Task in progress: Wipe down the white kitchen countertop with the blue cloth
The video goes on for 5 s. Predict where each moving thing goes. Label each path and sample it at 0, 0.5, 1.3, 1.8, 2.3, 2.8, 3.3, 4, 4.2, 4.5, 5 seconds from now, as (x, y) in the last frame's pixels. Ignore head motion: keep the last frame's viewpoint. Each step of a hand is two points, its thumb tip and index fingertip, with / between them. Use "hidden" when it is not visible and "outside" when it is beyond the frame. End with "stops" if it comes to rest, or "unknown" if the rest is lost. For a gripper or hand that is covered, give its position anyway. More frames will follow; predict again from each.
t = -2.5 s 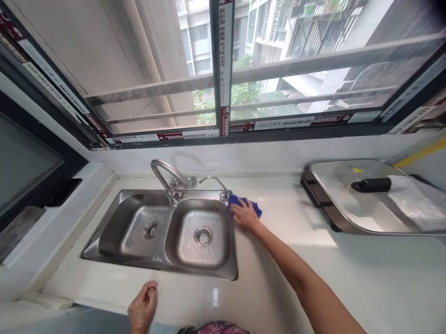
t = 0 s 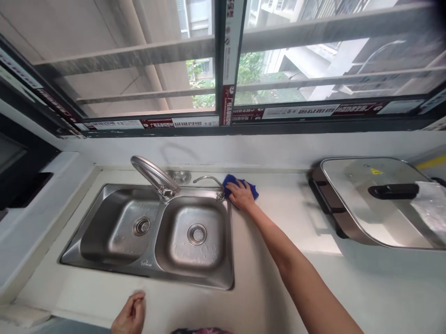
blue cloth: (240, 186) (245, 229) (247, 226) (242, 184) (228, 184) (224, 182) (224, 183) (232, 182) (235, 185) (237, 195) (236, 211)
right hand: (231, 193)/(226, 187) (235, 242)/(228, 237) (243, 236)/(235, 225) (236, 188)/(233, 179) (223, 185)/(217, 183) (223, 189)/(212, 189) (224, 191)/(211, 191) (230, 192)/(221, 191) (230, 197)/(224, 191) (229, 204)/(227, 199) (225, 223)/(225, 221)

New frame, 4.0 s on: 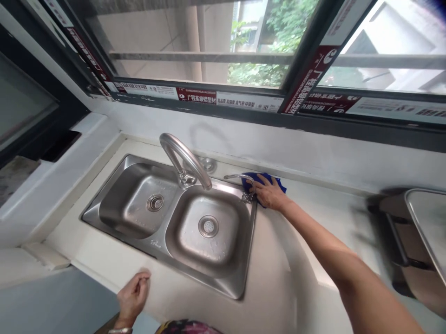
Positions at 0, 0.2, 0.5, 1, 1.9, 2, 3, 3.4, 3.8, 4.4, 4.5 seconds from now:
blue cloth: (263, 183) (267, 187) (267, 199) (262, 217) (267, 249) (270, 241) (281, 189) (278, 230) (272, 280) (272, 320) (269, 297)
right hand: (257, 194)/(246, 189) (256, 199)/(251, 190) (254, 207)/(252, 200) (246, 226)/(245, 223) (255, 258)/(250, 242) (258, 248)/(253, 232) (267, 191)/(267, 180) (266, 240)/(260, 224) (261, 296)/(250, 275) outside/(249, 316) (259, 316)/(247, 294)

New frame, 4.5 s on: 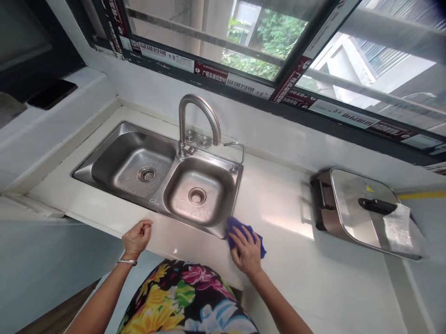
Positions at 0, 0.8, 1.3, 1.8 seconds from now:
blue cloth: (245, 235) (259, 176) (299, 188) (307, 225)
right hand: (237, 248)/(229, 235) (249, 179)/(248, 169) (289, 187)/(292, 180) (295, 222)/(300, 209)

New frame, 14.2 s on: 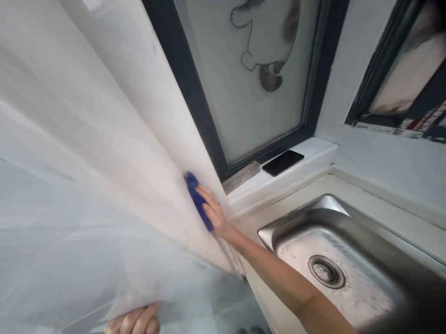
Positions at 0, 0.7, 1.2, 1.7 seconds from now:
blue cloth: (199, 200) (219, 246) (43, 177) hidden
left hand: (150, 313)/(155, 308) (154, 315)/(157, 306) (155, 322)/(162, 306) outside
right hand: (203, 205)/(193, 191) (224, 243)/(217, 225) unknown

